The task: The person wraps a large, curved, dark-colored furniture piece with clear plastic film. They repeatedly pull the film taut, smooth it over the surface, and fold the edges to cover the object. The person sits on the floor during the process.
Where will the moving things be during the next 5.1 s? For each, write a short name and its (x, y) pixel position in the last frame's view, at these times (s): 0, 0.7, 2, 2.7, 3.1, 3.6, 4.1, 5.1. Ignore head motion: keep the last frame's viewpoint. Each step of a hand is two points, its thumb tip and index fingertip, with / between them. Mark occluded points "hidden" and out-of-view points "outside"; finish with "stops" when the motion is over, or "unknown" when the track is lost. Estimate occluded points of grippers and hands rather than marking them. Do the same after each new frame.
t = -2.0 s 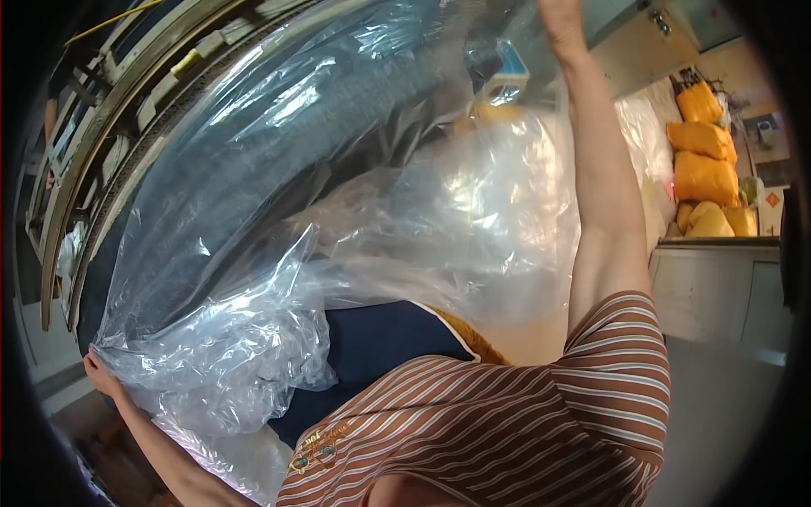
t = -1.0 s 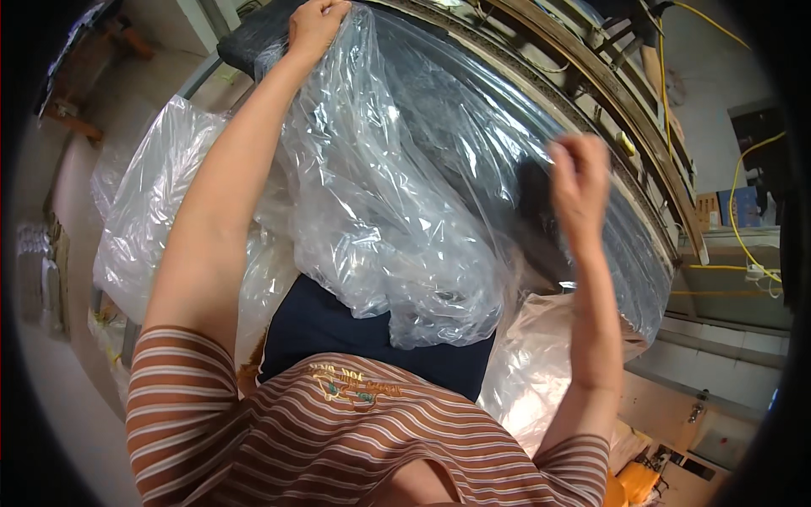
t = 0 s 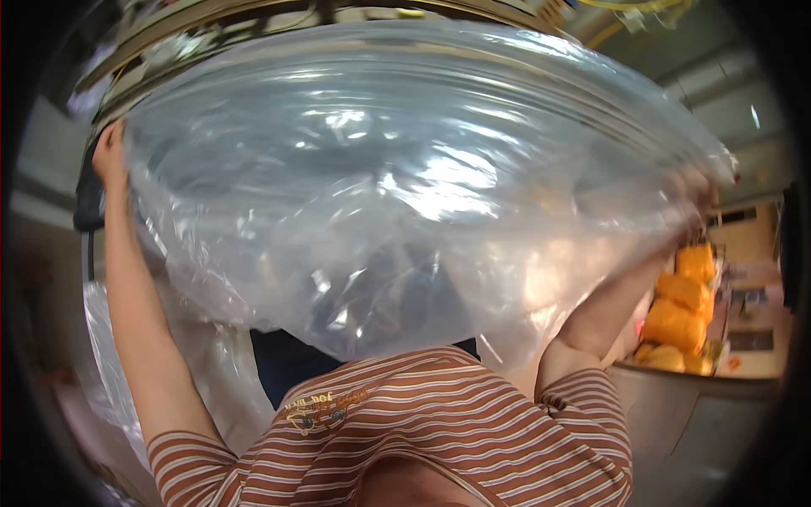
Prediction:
large clear plastic film: (387, 190) (373, 177) (342, 174) (339, 162) (339, 160) (336, 158) (414, 190) (455, 202)
left hand: (118, 122)/(118, 122) (96, 170)/(96, 169) (65, 170)/(64, 168) (95, 121)/(92, 126) (84, 133)/(88, 133) unknown
right hand: (697, 178)/(690, 150) (537, 104)/(545, 111) (526, 54)/(526, 56) (529, 56)/(537, 62) (545, 55)/(540, 65) (509, 78)/(502, 80) (504, 109)/(500, 97) (515, 145)/(519, 145)

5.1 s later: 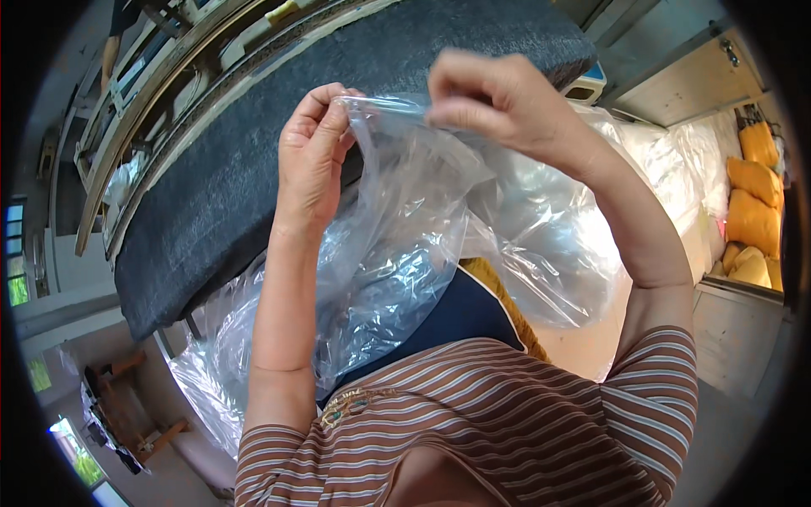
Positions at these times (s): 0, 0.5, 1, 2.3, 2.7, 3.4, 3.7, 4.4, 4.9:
large clear plastic film: (387, 234) (375, 229) (383, 179) (291, 241) (276, 274) (316, 209) (325, 178) (347, 194) (327, 188)
left hand: (338, 100)/(343, 94) (113, 296)/(112, 294) (128, 321)/(130, 323) (109, 272)/(110, 274) (113, 272)/(113, 270) (116, 269)/(116, 268) (111, 272)/(112, 269) (118, 304)/(117, 304) (123, 305)/(121, 305)
right hand: (444, 115)/(457, 107) (667, 95)/(662, 91) (536, 12)/outside (337, 306)/(319, 279) (414, 284)/(378, 239) unknown

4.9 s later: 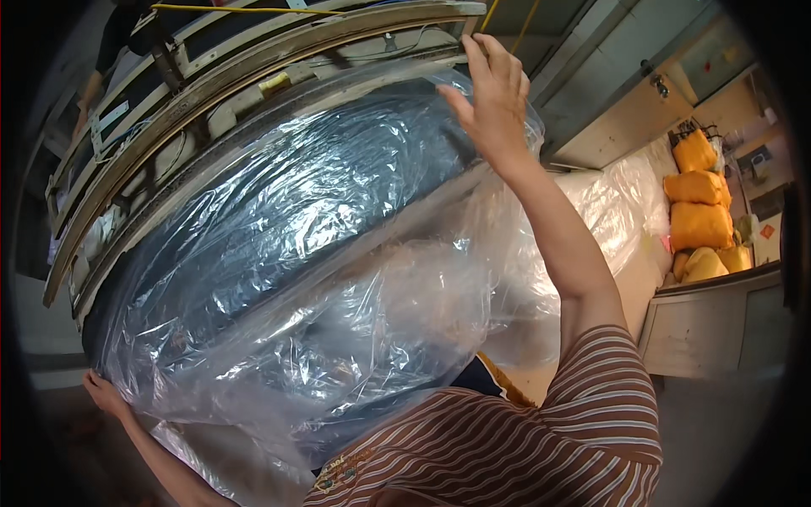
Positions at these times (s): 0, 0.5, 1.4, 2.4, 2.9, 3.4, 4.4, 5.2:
large clear plastic film: (310, 266) (317, 286) (293, 292) (262, 281) (273, 272) (336, 295) (346, 287) (309, 309)
left hand: (90, 370)/(88, 369) (87, 378)/(85, 378) (75, 365)/(74, 360) (74, 311)/(77, 308) (68, 343)/(72, 338) (117, 286)/(113, 272) (116, 322)/(109, 315) (384, 337)/(370, 329)
right hand: (453, 80)/(469, 43) (462, 109)/(464, 110) (467, 42)/(466, 37) (477, 39)/(481, 44) (498, 35)/(483, 42) (490, 314)/(496, 292) (486, 226)/(481, 232) (404, 308)/(393, 303)

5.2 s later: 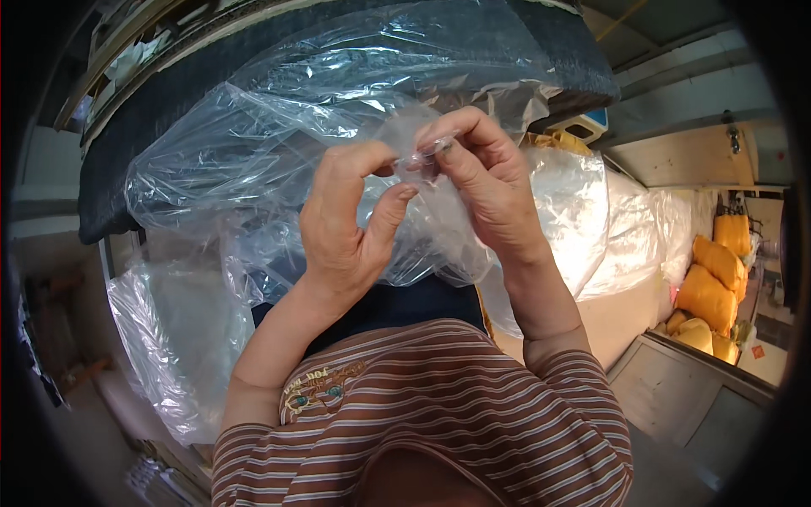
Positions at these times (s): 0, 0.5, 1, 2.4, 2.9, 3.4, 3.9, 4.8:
large clear plastic film: (329, 146) (340, 150) (347, 156) (365, 114) (370, 101) (378, 99) (368, 93) (361, 128)
left hand: (406, 178)/(395, 161) (402, 180)/(424, 138) (389, 173)/(393, 135) outside/(316, 3) outside outside outside (183, 145)/(178, 141)
right hand: (444, 148)/(433, 141) (437, 153)/(439, 129) (448, 130)/(437, 128) outside outside outside outside (544, 23)/(546, 21)

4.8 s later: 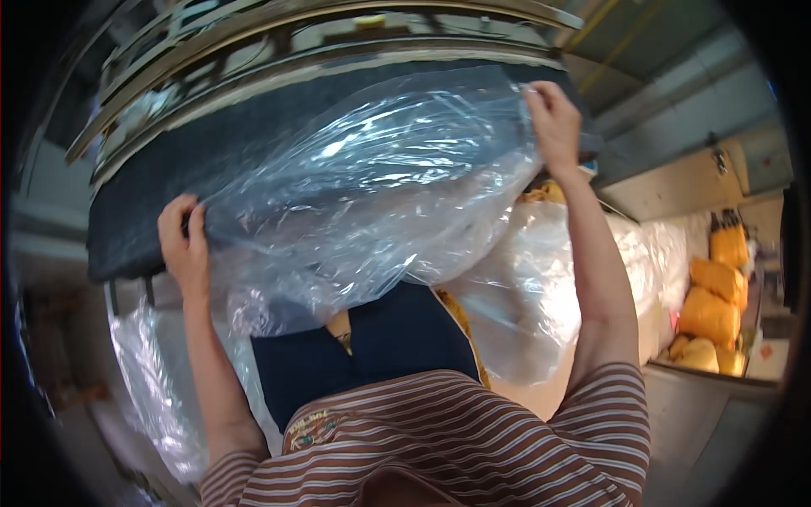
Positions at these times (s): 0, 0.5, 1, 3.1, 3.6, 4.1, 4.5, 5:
large clear plastic film: (361, 203) (364, 215) (338, 207) (305, 260) (305, 284) (298, 311) (402, 207) (374, 203)
left hand: (196, 209)/(191, 205) (159, 283)/(157, 287) (136, 296)/(138, 289) (183, 187)/(191, 165) (331, 309)/(338, 306) (33, 294)/(28, 276) (129, 204)/(129, 201) (87, 230)/(83, 231)
right hand: (531, 92)/(532, 90) (461, 88)/(468, 86) (456, 41)/(458, 41) (424, 167)/(401, 173) (372, 240)/(350, 249) (655, 207)/(647, 198) (630, 96)/(638, 92) (572, 95)/(574, 87)

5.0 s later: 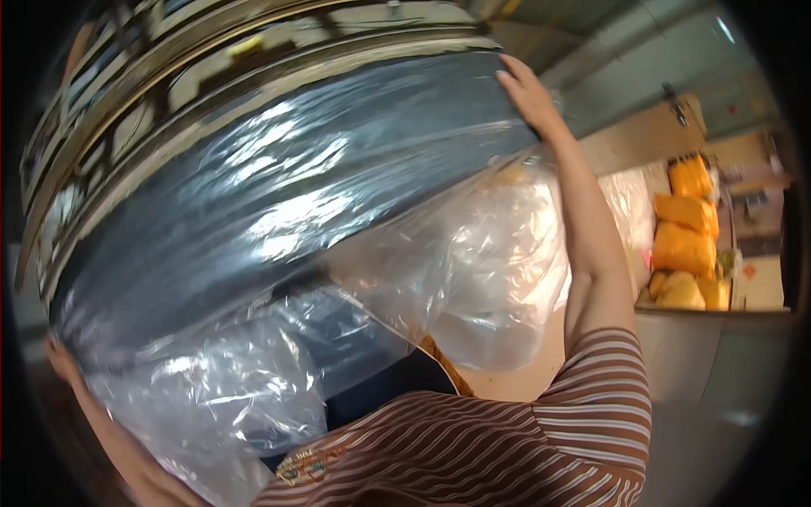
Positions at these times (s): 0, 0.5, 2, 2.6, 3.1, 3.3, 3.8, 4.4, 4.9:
large clear plastic film: (298, 253) (199, 336) (210, 355) (239, 275) (253, 342) (283, 379) (287, 309) (269, 293) (263, 296)
left hand: (52, 340)/(49, 340) (46, 309)/(47, 309) (45, 296)/(46, 292) (44, 291)/(45, 289) (48, 286)/(48, 283) (48, 288)/(48, 286) (54, 296)/(54, 293) (54, 352)/(53, 351) (54, 358)/(54, 358)
right hand: (506, 74)/(506, 63) (406, 73)/(402, 80) (340, 384)/(318, 398) (262, 358)/(263, 340) outside (634, 495)/(624, 495) (700, 121)/(699, 98) (441, 136)/(472, 99) (462, 122)/(469, 132)

